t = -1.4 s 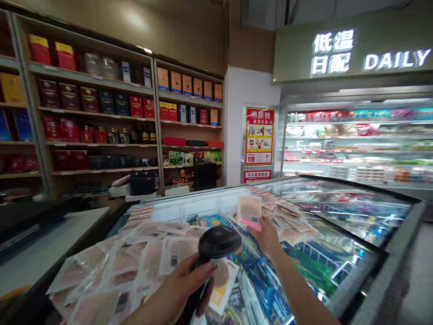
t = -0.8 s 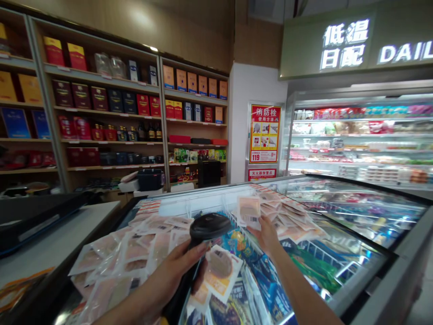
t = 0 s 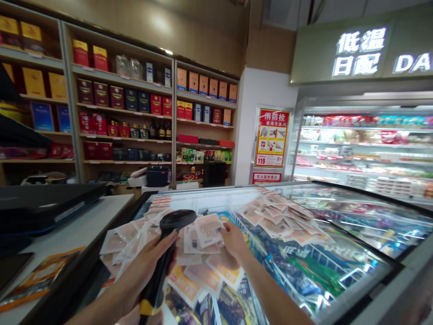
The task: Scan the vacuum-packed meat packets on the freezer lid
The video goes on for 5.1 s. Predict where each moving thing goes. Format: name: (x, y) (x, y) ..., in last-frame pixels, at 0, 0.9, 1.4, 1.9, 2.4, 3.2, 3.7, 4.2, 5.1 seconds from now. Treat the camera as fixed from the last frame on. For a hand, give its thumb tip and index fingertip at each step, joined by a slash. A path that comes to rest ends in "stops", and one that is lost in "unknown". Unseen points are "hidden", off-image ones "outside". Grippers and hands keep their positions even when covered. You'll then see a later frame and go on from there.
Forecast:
black handheld barcode scanner: (173, 231) (204, 240) (208, 241) (219, 244) (207, 237) (211, 246) (209, 252) (213, 244) (213, 242)
vacuum-packed meat packet: hidden (272, 228) (260, 239) (258, 236) (258, 219) (253, 216) (243, 219) (247, 219) (253, 215)
left hand: (180, 232)/(178, 244) (210, 240)/(208, 254) (214, 243)/(212, 258) (224, 246)/(222, 261) (211, 242)/(210, 259) (214, 248)/(215, 262) (213, 254)/(214, 272) (220, 246)/(217, 262) (219, 244)/(218, 257)
right hand: (222, 230)/(219, 226) (274, 233)/(273, 234) (262, 242)/(268, 232) (258, 240)/(258, 236) (262, 217)/(257, 214) (257, 212)/(252, 208) (247, 215)/(241, 213) (248, 217)/(243, 214) (256, 214)/(250, 210)

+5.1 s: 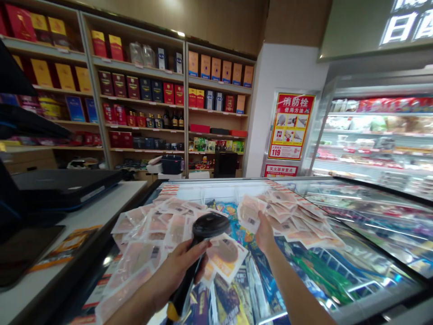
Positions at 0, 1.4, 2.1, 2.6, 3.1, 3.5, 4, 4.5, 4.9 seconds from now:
black handheld barcode scanner: (205, 237) (164, 222) (179, 223) (202, 218) (203, 214) (209, 216) (213, 218) (216, 227) (213, 226)
vacuum-packed meat packet: (252, 213) hidden (205, 220) hidden hidden hidden hidden hidden hidden
left hand: (210, 241)/(210, 253) (176, 219)/(171, 232) (186, 219)/(185, 232) (205, 213)/(208, 222) (207, 209)/(209, 217) (212, 214)/(215, 223) (217, 218)/(218, 228) (218, 229)/(219, 241) (216, 227)/(216, 238)

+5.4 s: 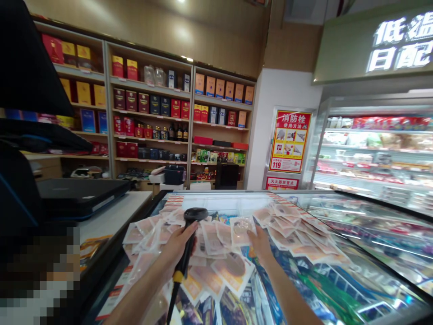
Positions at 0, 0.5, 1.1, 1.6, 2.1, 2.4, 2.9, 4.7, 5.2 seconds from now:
black handheld barcode scanner: (191, 227) (185, 224) (206, 230) (211, 233) (212, 236) (212, 235) (217, 237) (174, 221) (172, 219)
vacuum-packed meat packet: (242, 231) (212, 221) hidden hidden hidden hidden hidden hidden hidden
vacuum-packed meat packet: hidden hidden hidden (286, 220) (283, 236) (285, 234) (264, 228) (235, 226) (209, 224)
left hand: (198, 221)/(198, 232) (192, 218)/(191, 230) (212, 230)/(212, 243) (216, 234)/(216, 248) (216, 235)/(216, 248) (216, 233)/(218, 246) (221, 238)/(223, 252) (183, 214)/(183, 227) (181, 213)/(178, 226)
right hand: (249, 231)/(247, 224) (220, 219)/(221, 214) (274, 213)/(274, 206) (275, 229)/(280, 222) (288, 243)/(286, 228) (283, 238)/(281, 233) (265, 227)/(264, 221) (240, 219)/(242, 212) (220, 222)/(218, 218)

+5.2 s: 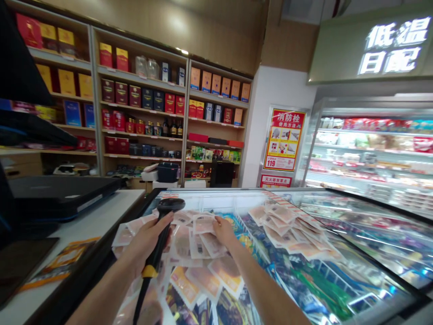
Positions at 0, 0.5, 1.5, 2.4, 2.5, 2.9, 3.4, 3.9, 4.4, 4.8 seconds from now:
black handheld barcode scanner: (166, 219) (197, 228) (207, 235) (215, 241) (215, 241) (186, 226) (166, 222) (187, 227) (205, 234) (207, 238)
vacuum-packed meat packet: hidden (284, 216) hidden (255, 222) (255, 222) (244, 223) (217, 228) (217, 234) (217, 234) hidden
vacuum-packed meat packet: hidden hidden hidden hidden hidden hidden hidden hidden (275, 236) (266, 238)
left hand: (176, 213)/(174, 228) (205, 227)/(201, 243) (212, 233)/(211, 246) (217, 240)/(217, 256) (216, 239)/(217, 254) (194, 222)/(191, 237) (176, 215)/(173, 230) (196, 224)/(192, 239) (213, 233)/(207, 252) (215, 236)/(212, 253)
right hand: (216, 221)/(215, 217) (281, 221)/(282, 212) unknown

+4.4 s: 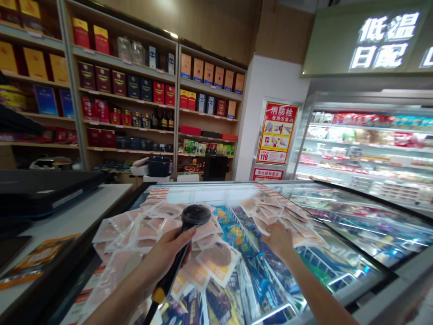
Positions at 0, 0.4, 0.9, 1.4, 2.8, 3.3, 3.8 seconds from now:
black handheld barcode scanner: (190, 227) (192, 231) (198, 236) (202, 236) (195, 232) (152, 221) (165, 224)
vacuum-packed meat packet: (264, 227) (255, 229) (247, 224) (243, 213) (243, 211) (212, 215) (194, 221)
left hand: (198, 226)/(192, 245) (200, 229)/(197, 246) (204, 234)/(202, 250) (204, 234)/(206, 248) (197, 231)/(197, 246) (162, 214)/(161, 225) (174, 219)/(171, 233)
right hand: (266, 234)/(268, 233) (258, 232)/(260, 238) (257, 229)/(258, 231) (251, 223)/(251, 223) (252, 221)/(252, 221) (225, 220)/(225, 220) (215, 215)/(214, 219)

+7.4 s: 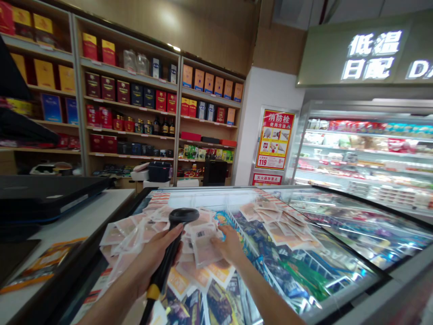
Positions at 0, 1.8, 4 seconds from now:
black handheld barcode scanner: (178, 229) (214, 217) (182, 230)
vacuum-packed meat packet: hidden (252, 209) (240, 215)
left hand: (185, 224)/(185, 237) (219, 219)/(218, 236) (188, 229)/(187, 244)
right hand: (214, 238)/(216, 228) (258, 216)/(258, 208) (249, 217)/(247, 209)

